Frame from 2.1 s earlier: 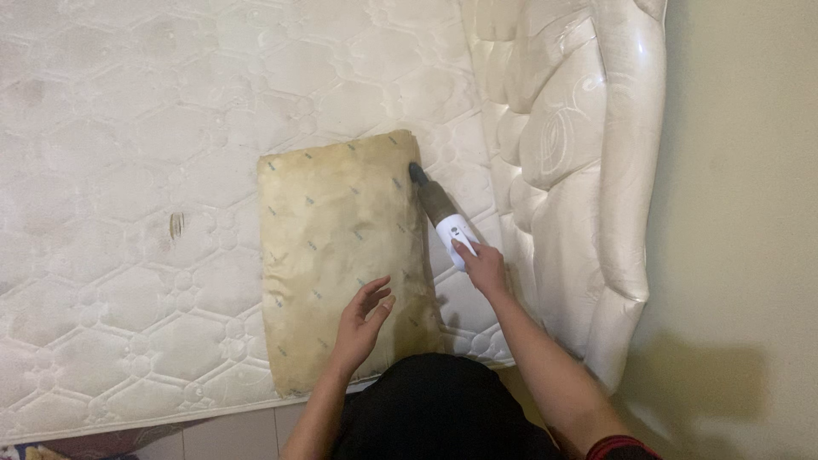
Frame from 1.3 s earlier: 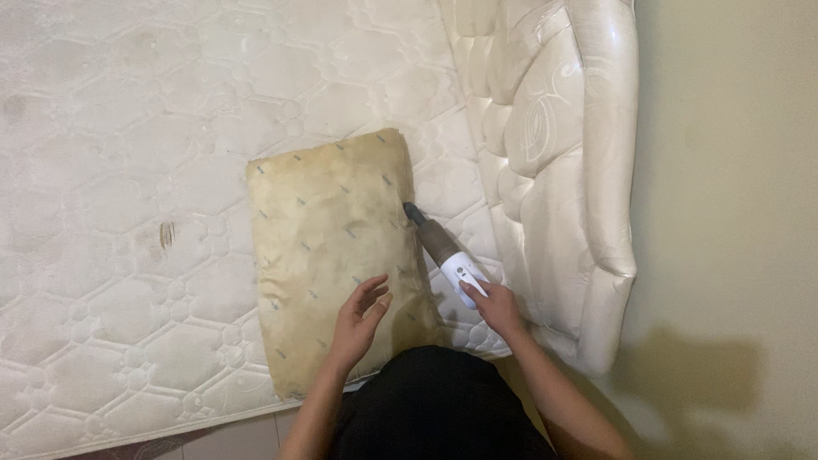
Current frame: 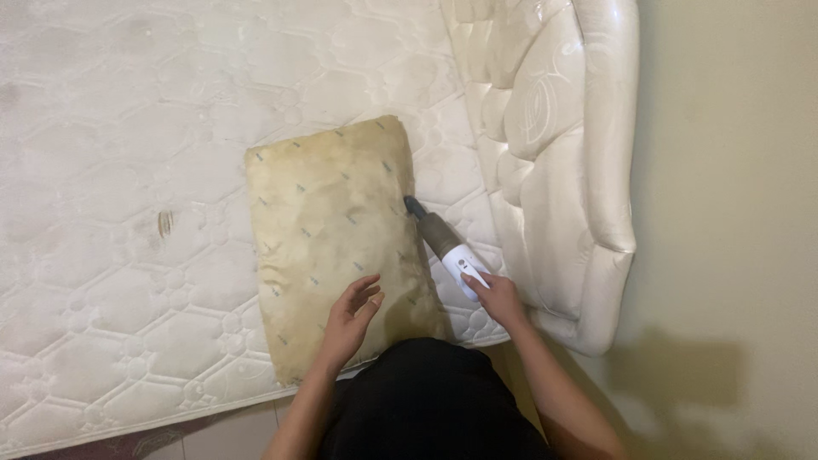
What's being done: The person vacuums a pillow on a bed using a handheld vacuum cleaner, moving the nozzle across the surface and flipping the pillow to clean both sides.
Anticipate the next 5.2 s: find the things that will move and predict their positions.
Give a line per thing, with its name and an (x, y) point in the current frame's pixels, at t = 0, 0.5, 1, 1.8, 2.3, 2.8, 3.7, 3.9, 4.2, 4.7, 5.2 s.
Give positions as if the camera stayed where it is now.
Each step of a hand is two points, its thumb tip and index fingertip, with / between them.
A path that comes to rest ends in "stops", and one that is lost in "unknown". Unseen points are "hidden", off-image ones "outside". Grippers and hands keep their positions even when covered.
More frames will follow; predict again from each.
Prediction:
white handheld vacuum cleaner: (447, 248) (452, 268) (439, 241) (444, 285) (442, 277) (431, 246) (442, 306) (439, 295) (432, 274) (443, 291) (461, 326)
left hand: (379, 298)/(377, 278) (387, 296)/(385, 274) (371, 299)/(370, 277) (363, 324)/(364, 302) (359, 337)/(359, 314) (352, 339)/(354, 316) (348, 355)/(351, 330) (345, 359)/(347, 336) (342, 365)/(344, 341) (373, 372)/(374, 346) (398, 378)/(398, 352)
right hand: (465, 277)/(470, 276) (469, 301)/(474, 294) (452, 270)/(457, 272) (456, 319)/(466, 311) (451, 313)/(460, 308) (440, 275)/(447, 272) (452, 341)/(461, 337) (449, 331)/(461, 326) (439, 305)/(449, 305) (457, 323)/(468, 317) (481, 362)/(484, 355)

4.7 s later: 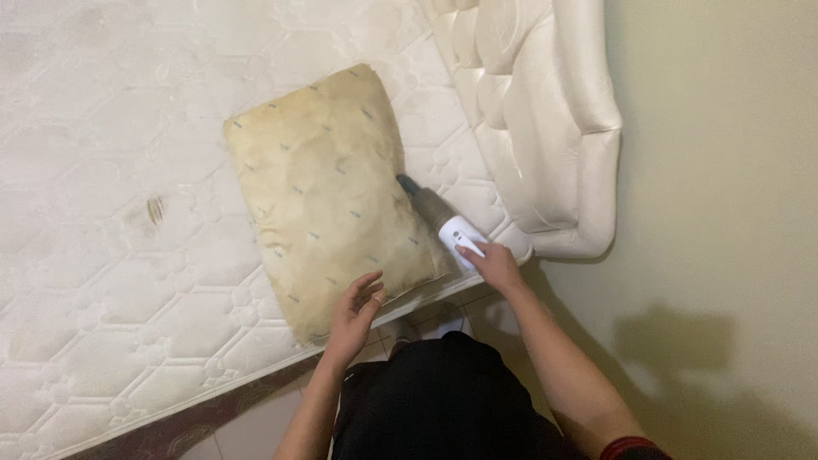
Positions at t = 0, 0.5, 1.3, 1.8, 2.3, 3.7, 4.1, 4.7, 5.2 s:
white handheld vacuum cleaner: (442, 224) (465, 257) (452, 227) (467, 247) (485, 270) (478, 259) (490, 273) (474, 260) (457, 230)
yellowed patterned pillow: (330, 201) (330, 201) (330, 201) (330, 201) (330, 201) (330, 201) (330, 201) (332, 195) (324, 162)
left hand: (381, 294)/(379, 273) (407, 296)/(403, 275) (402, 313)/(396, 290) (410, 313)/(404, 291) (427, 309)/(420, 286) (424, 313)/(418, 289) (432, 313)/(425, 292) (397, 298)/(359, 271) (379, 265)/(345, 239)
right hand: (460, 250)/(470, 247) (488, 285)/(492, 283) (471, 250)/(476, 248) (492, 271)/(494, 270) (514, 295)/(517, 294) (508, 283)/(507, 284) (520, 296)/(521, 294) (502, 285)/(505, 285) (481, 255)/(488, 260)

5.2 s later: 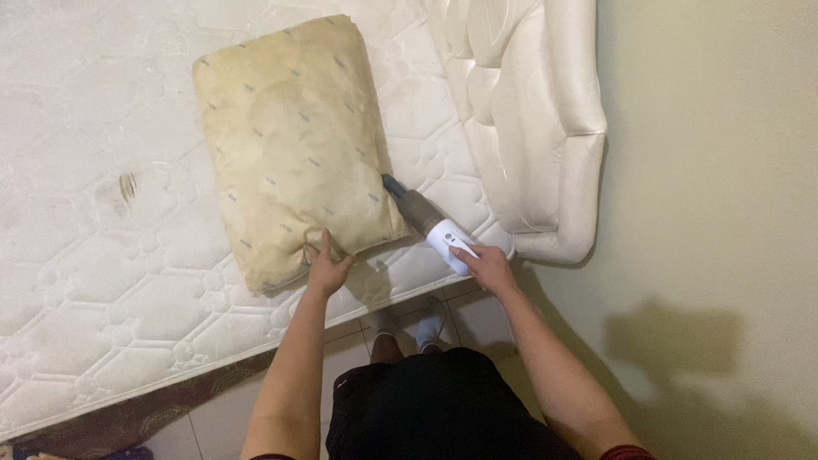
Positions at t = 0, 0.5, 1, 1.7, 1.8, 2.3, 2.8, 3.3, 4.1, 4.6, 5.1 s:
white handheld vacuum cleaner: (431, 225) (448, 249) (447, 255) (437, 231) (444, 242) (457, 266) (452, 244) (446, 233) (423, 179) (416, 153) (395, 123)
left hand: (353, 258)/(321, 230) (375, 278)/(359, 256) (378, 296)/(366, 268) (374, 306)/(362, 280) (377, 304)/(363, 278) (395, 300)/(381, 273) (387, 306)/(372, 282) (385, 305)/(372, 280) (336, 257)/(326, 239) (314, 226)/(295, 206) (315, 221)/(271, 219)
right hand: (453, 251)/(462, 257) (478, 276)/(479, 284) (474, 281)/(479, 284) (463, 255)/(467, 260) (468, 264)/(472, 271) (488, 289)/(490, 293) (473, 276)/(481, 269) (466, 266)/(475, 260) (439, 210)/(449, 216) (427, 176)/(437, 189) (408, 141)/(423, 150)

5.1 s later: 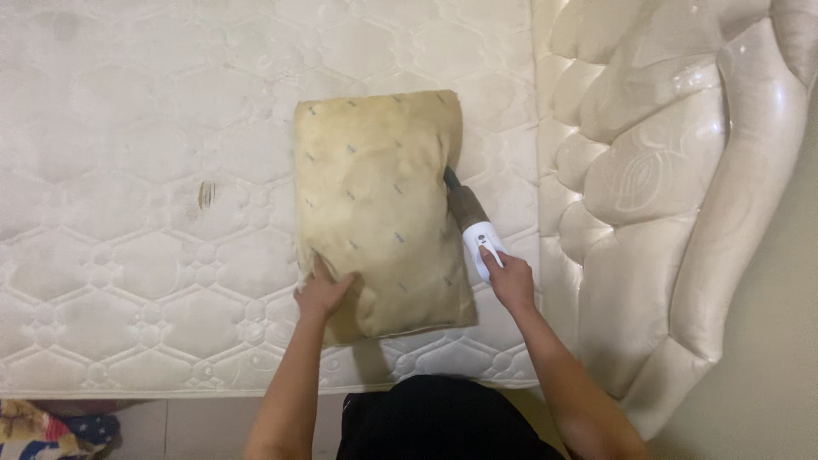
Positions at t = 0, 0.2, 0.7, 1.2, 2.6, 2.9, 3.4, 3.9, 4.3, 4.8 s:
white handheld vacuum cleaner: (474, 222) (460, 203) (390, 222) (518, 221) (489, 270) (489, 288) (505, 252) (497, 221) (500, 251) (501, 264)
yellowed patterned pillow: (382, 213) (376, 218) (368, 220) (369, 218) (350, 255) (345, 252) (358, 252) stops
left hand: (357, 277)/(312, 254) (394, 294)/(343, 275) (432, 316)/(424, 282) (369, 237)/(342, 207) (384, 310)/(346, 261) (367, 313)/(335, 256) (415, 287)/(380, 246) (419, 288)/(395, 255) (419, 294)/(399, 260) (419, 293)/(402, 262)
right hand: (482, 249)/(490, 255) (469, 236)/(477, 238) (415, 254)/(422, 248) (522, 256)/(518, 265) (504, 310)/(508, 305) (505, 329)/(509, 323) (519, 288)/(522, 289) (511, 250)/(515, 256) (513, 289)/(518, 287) (513, 302)/(520, 299)

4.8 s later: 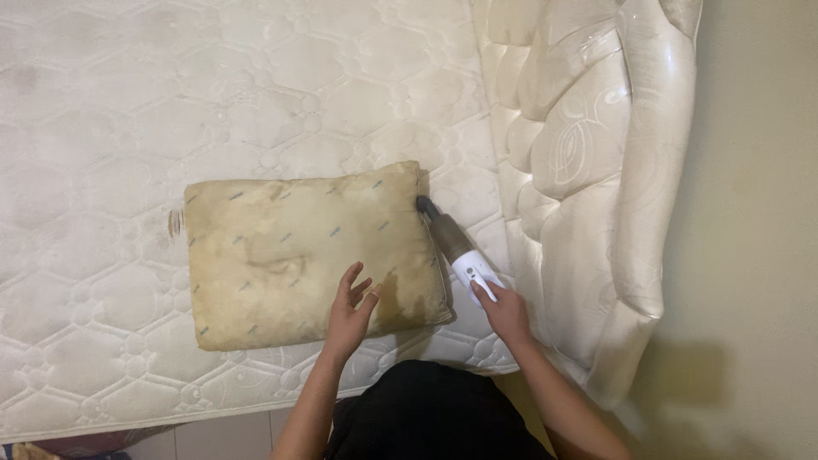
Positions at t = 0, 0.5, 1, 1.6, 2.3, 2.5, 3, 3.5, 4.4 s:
white handheld vacuum cleaner: (460, 250) (450, 210) (456, 248) (454, 255) (456, 258) (464, 272) (461, 269) (454, 244) (468, 291)
left hand: (377, 290)/(358, 263) (376, 299)/(360, 271) (379, 294)/(363, 266) (380, 300)/(364, 273) (367, 314)/(355, 287) (373, 310)/(363, 284) (376, 312)/(369, 286) (368, 319)/(360, 292) (377, 320)/(372, 292)
right hand: (474, 286)/(484, 282) (458, 239)/(468, 242) (469, 285)/(478, 277) (466, 291)/(474, 288) (467, 292)/(478, 286) (476, 312)/(488, 306) (472, 306)/(481, 300) (463, 278)/(473, 274) (481, 334)/(490, 326)

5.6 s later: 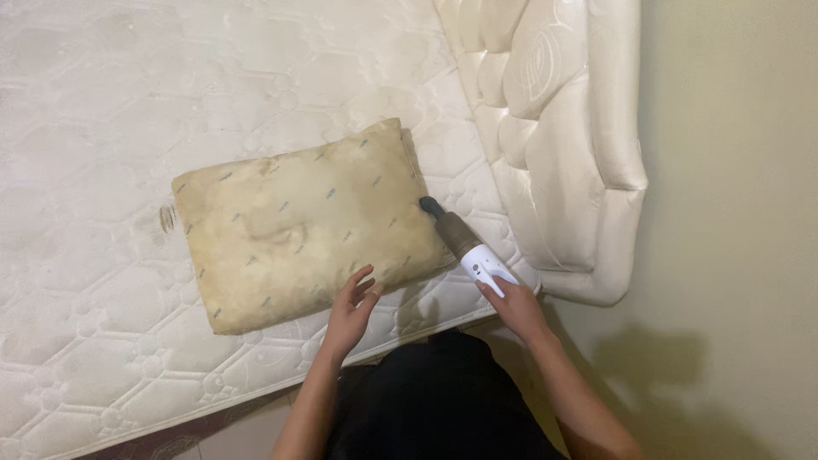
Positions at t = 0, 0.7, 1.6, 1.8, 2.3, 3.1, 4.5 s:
white handheld vacuum cleaner: (467, 247) (467, 241) (468, 249) (473, 263) (476, 273) (463, 246) (477, 261)
left hand: (378, 293)/(372, 268) (373, 304)/(366, 280) (366, 314)/(359, 291) (367, 317)/(360, 292) (366, 324)/(360, 301) (385, 333)/(377, 308) (400, 343)/(391, 316)
right hand: (481, 285)/(490, 278) (477, 275)/(487, 273) (481, 283)/(490, 278) (485, 301)/(493, 298) (487, 308)/(496, 304) (473, 281)/(483, 274) (489, 295)/(497, 293)

